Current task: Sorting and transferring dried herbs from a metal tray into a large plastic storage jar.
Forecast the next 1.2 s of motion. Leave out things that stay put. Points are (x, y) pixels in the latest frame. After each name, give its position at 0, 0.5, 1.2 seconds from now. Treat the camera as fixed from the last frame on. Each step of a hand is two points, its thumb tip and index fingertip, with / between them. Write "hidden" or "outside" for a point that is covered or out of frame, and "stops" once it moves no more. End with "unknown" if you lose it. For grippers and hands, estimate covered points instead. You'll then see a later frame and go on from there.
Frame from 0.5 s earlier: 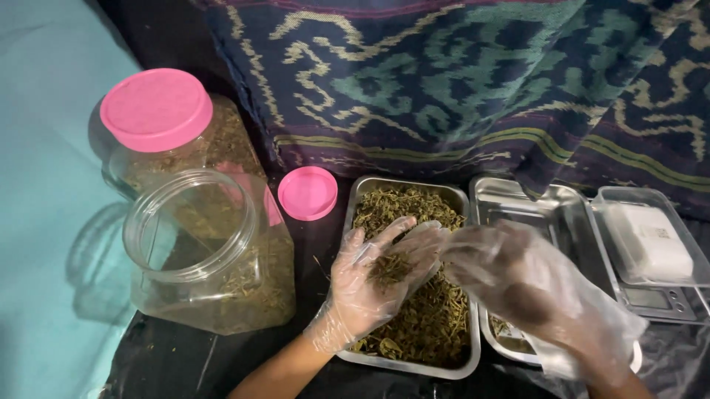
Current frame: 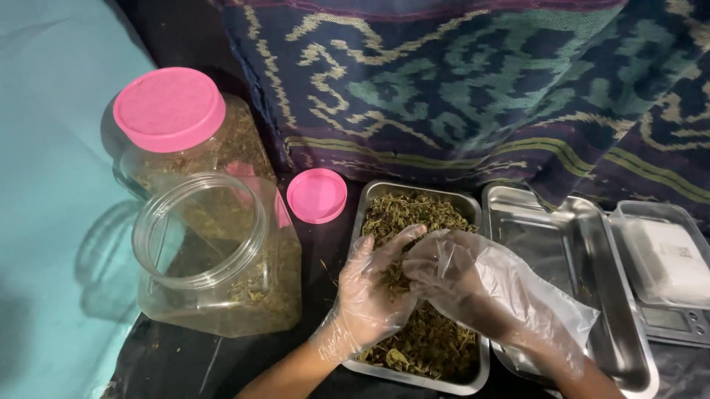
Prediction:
right hand: (430, 271)/(422, 259) (451, 272)/(408, 273) (433, 280)/(423, 259)

